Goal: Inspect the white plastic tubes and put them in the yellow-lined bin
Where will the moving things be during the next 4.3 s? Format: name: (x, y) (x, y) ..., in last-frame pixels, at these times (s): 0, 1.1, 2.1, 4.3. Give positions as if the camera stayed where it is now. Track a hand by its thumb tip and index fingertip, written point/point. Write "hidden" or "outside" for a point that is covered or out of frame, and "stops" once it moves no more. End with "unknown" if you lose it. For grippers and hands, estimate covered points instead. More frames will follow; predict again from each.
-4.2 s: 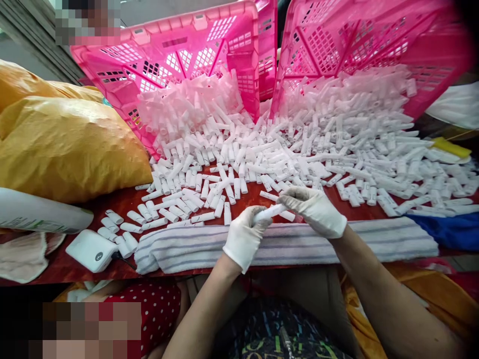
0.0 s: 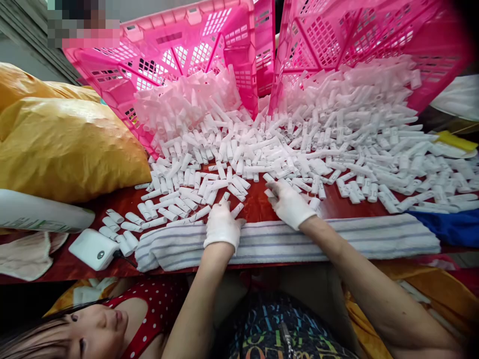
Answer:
white plastic tube: (224, 199) (288, 214) (324, 216) hidden
left hand: (241, 217)/(232, 204) (279, 213)/(283, 229) (320, 218)/(314, 236) (273, 191)/(269, 188)
right hand: (269, 195)/(265, 188) (305, 201)/(304, 200) (338, 207)/(336, 205) (290, 190)/(285, 185)

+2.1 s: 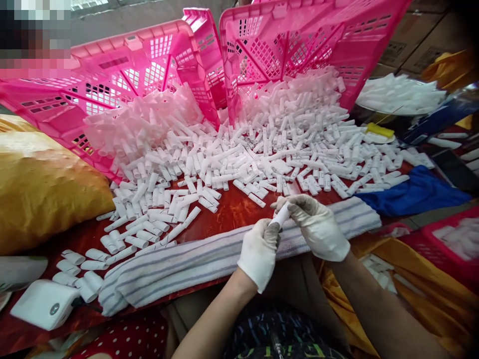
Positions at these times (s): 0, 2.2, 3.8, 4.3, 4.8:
white plastic tube: hidden (234, 200) (272, 222) (344, 246) hidden
left hand: (276, 220)/(277, 237) (239, 199)/(237, 196) (262, 220)/(274, 239) (262, 222)/(265, 215) (242, 211)/(242, 207)
right hand: (288, 207)/(288, 205) (255, 195)/(251, 191) (279, 209)/(279, 211) (320, 220)/(327, 220) unknown

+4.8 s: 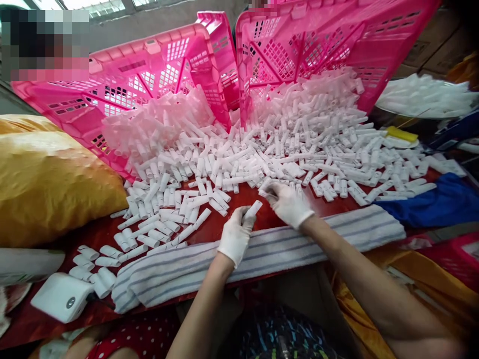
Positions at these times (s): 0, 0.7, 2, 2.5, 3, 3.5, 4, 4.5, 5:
white plastic tube: (253, 210) (275, 215) hidden hidden hidden hidden hidden hidden hidden
white plastic tube: hidden hidden hidden (235, 208) (270, 215) (273, 218) (274, 217) (276, 219) (281, 216)
left hand: (254, 214)/(254, 210) (275, 222)/(271, 214) (212, 212)/(217, 206) (240, 209)/(242, 203) (266, 223)/(263, 212) (273, 224)/(266, 215) (273, 224)/(276, 237) (280, 225)/(275, 230) (282, 226)/(277, 227)

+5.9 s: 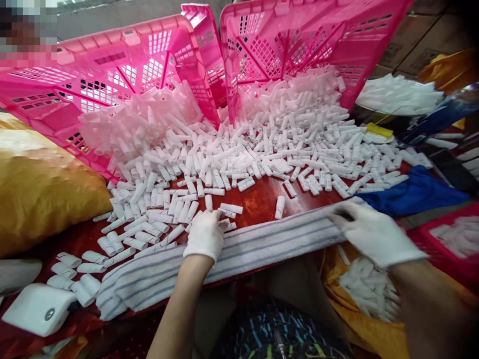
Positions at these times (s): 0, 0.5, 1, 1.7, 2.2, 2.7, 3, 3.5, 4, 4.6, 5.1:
white plastic tube: hidden hidden hidden (268, 211) (270, 222) hidden hidden hidden hidden hidden hidden
white plastic tube: hidden hidden hidden hidden hidden hidden (222, 205) (232, 199) (248, 219) (263, 219) hidden
left hand: (222, 220)/(223, 215) (233, 205)/(240, 200) (270, 199)/(272, 192) unknown

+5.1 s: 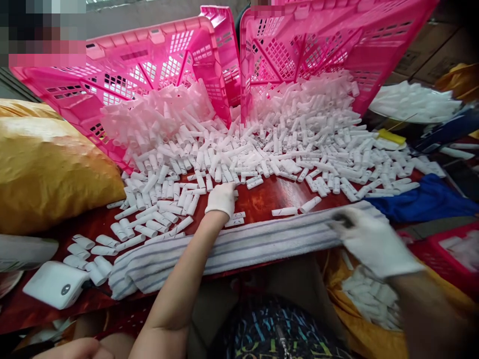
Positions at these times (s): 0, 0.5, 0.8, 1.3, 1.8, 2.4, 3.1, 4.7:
white plastic tube: (229, 200) (231, 203) (239, 204) (271, 211) (267, 209) (280, 209) (279, 211) hidden
left hand: (237, 197)/(240, 187) (233, 205)/(220, 206) (237, 204)/(236, 203) (267, 210)/(267, 221) (269, 213)/(265, 214) (279, 215)/(279, 220) (278, 216)/(274, 215) (221, 191)/(219, 181)
right hand: (313, 219)/(313, 212) (262, 186)/(258, 186) (259, 185)/(259, 185) (274, 189)/(270, 193) (275, 194)/(279, 201) (288, 195)/(288, 199) (286, 200)/(288, 199) (247, 201)/(244, 197)

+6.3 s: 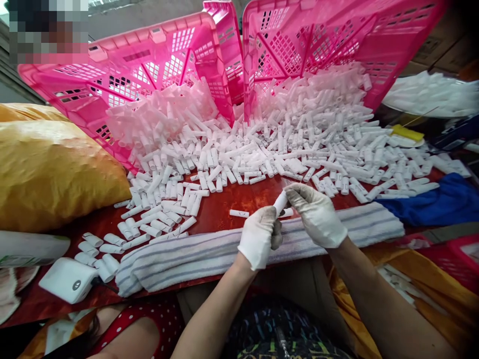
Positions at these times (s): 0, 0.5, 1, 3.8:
white plastic tube: hidden hidden (221, 185) (289, 212)
left hand: (273, 201)/(280, 214) (212, 174)/(205, 167) (230, 184)/(223, 175) (291, 219)/(288, 216)

